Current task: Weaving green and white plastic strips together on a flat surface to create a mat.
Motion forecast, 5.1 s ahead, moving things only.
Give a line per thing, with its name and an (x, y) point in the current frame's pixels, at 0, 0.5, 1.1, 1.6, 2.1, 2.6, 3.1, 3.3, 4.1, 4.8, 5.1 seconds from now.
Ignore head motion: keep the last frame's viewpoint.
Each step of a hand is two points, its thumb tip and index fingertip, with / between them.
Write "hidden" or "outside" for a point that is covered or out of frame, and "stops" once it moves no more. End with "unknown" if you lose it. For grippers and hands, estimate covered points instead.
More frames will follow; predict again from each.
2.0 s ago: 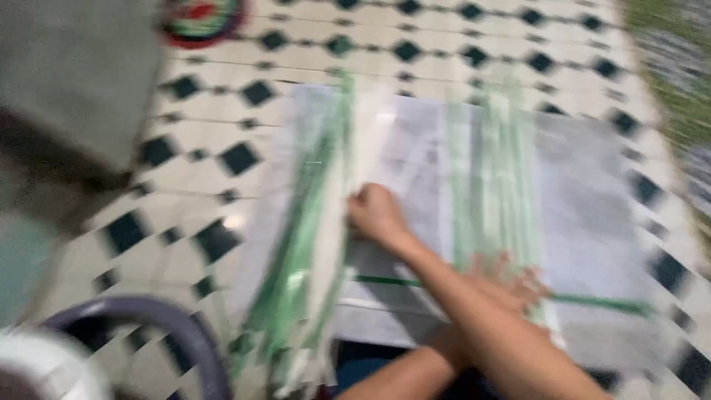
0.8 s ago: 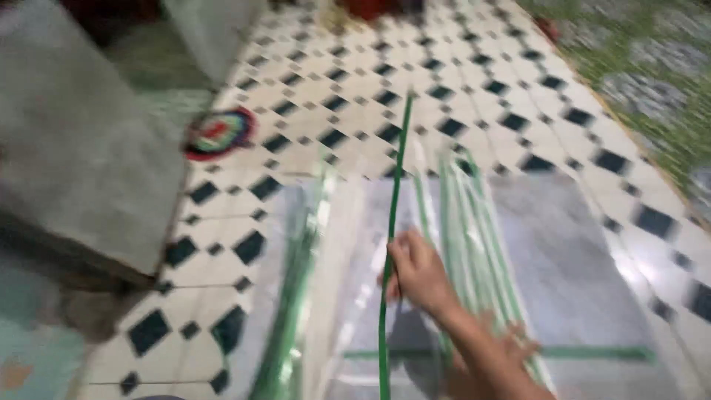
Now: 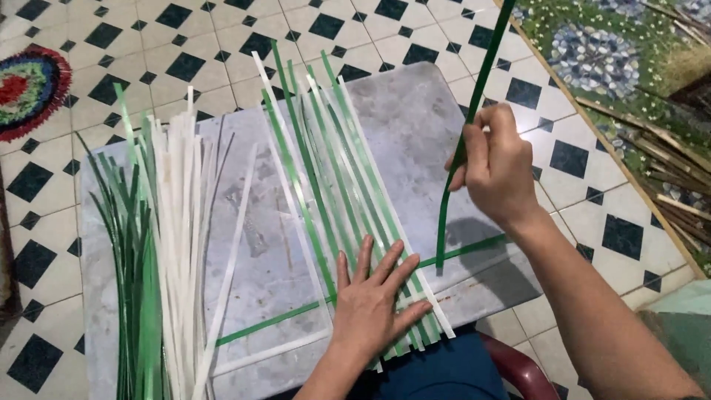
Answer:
dark green plastic strip: (471, 117) (432, 156) (387, 199) (359, 207) (389, 189) (386, 193) (394, 216) (396, 214) stops
left hand: (429, 305)/(419, 255) (431, 305)/(418, 255) (434, 306)/(417, 255) (430, 310)/(415, 254) (427, 303)/(414, 253) (429, 301)/(419, 249) (432, 296)/(422, 248) (433, 291)/(424, 245) (429, 297)/(423, 247) (451, 302)/(425, 246) (452, 303)/(425, 245)
right hand: (470, 126)/(470, 135) (432, 161)/(434, 168) (407, 208)/(416, 195) (462, 315)/(469, 338) (440, 320)/(450, 353) (442, 320)/(448, 353) (434, 268)/(420, 230) (424, 268)/(377, 219) (421, 288)/(392, 206) stops

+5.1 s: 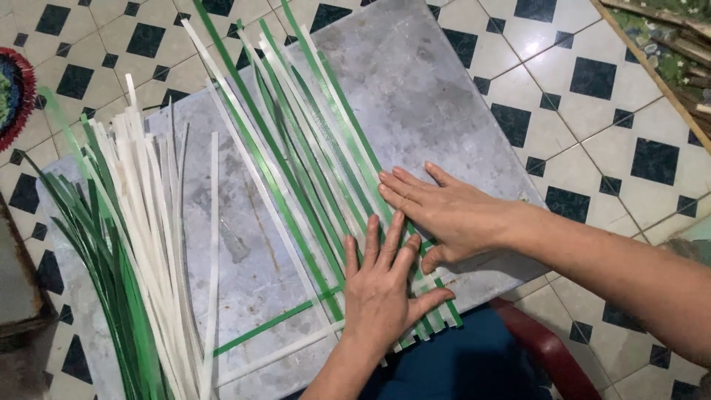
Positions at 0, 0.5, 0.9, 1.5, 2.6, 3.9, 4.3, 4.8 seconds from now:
white plastic strip: hidden hidden hidden hidden hidden (476, 62) (485, 63) (502, 64)
right hand: (422, 272)/(378, 188) (449, 266)/(437, 215) (462, 331)/(458, 346) (472, 314)/(463, 330) (166, 314)/(183, 336) outside/(468, 23) (488, 21)/(476, 41) (500, 25)/(489, 46)

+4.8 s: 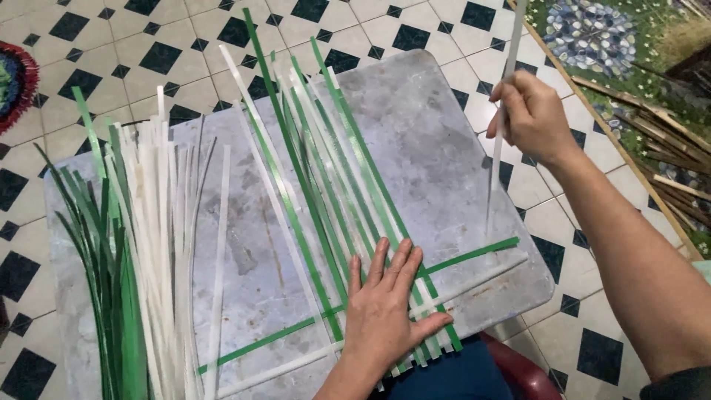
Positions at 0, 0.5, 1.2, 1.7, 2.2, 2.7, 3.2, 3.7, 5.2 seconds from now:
white plastic strip: (502, 117) (463, 140) (463, 162) (459, 160) (448, 164) (428, 187) (410, 193) (406, 198) (394, 215)
right hand: (503, 86)/(492, 101) (472, 126)/(463, 140) (477, 265)/(497, 275) (478, 269)/(501, 280) (499, 252)/(501, 266) (464, 304)/(471, 319) (424, 232)/(425, 192) (452, 319)/(407, 210) (446, 329)/(402, 227)

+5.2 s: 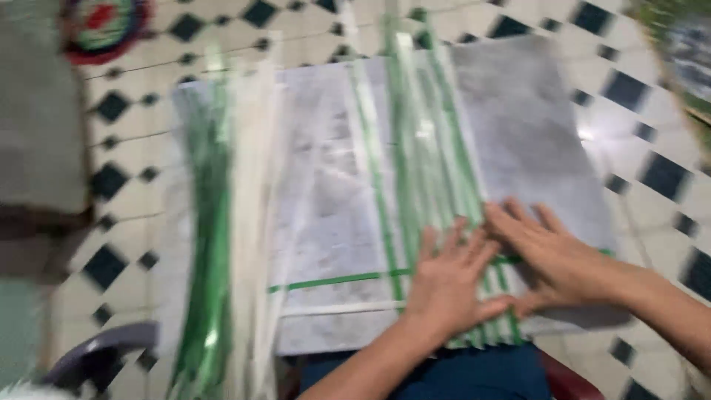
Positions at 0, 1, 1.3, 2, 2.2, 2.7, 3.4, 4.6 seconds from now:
green plastic strip: hidden hidden hidden hidden hidden (223, 247) (231, 230) (590, 133)
left hand: (515, 302)/(496, 235) (517, 307)/(509, 244) (516, 306)/(506, 242) (507, 304)/(499, 240) (509, 305)/(501, 239) (509, 302)/(502, 237) (514, 307)/(506, 245) (521, 294)/(513, 232)
right hand: (505, 320)/(485, 209) (245, 248)/(249, 248) (238, 243)/(250, 241) (234, 233)/(253, 204) (244, 238)/(231, 246) (234, 248)/(237, 250) (245, 243)/(263, 255) (580, 172)/(586, 188)

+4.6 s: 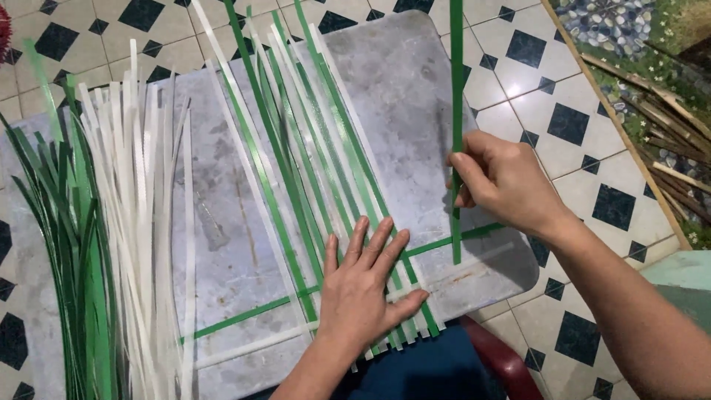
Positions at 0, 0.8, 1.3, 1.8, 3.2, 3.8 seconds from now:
green plastic strip: (457, 117) (409, 169) (391, 191) (395, 177) (392, 184) (389, 186)
right hand: (454, 159)/(462, 176) (409, 208)/(414, 217) (397, 223)/(401, 204) (452, 336)/(454, 304) (451, 334)/(442, 293) (427, 282)/(410, 246)

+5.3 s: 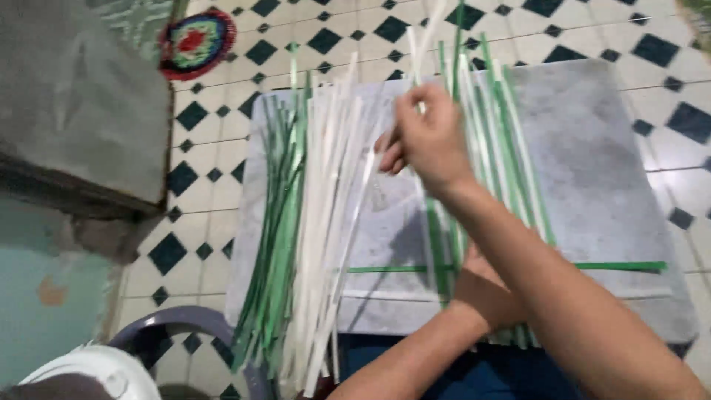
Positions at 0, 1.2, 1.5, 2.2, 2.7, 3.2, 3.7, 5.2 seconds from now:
white plastic strip: (372, 167) (375, 242) (522, 164) outside (628, 156) (651, 162) (604, 181) (568, 182)
left hand: (544, 297)/(547, 250) (559, 307)/(553, 253) (556, 312)/(548, 262) (566, 299)/(563, 242) (560, 301)/(560, 242) (563, 301)/(562, 241) (563, 300)/(561, 242) (556, 300)/(550, 247)
right hand: (397, 93)/(400, 107) (375, 207)/(383, 209) (581, 108)/(586, 110) outside (633, 139)/(640, 133) (653, 148)/(661, 147) (609, 172)/(628, 179) (602, 292)/(622, 304)

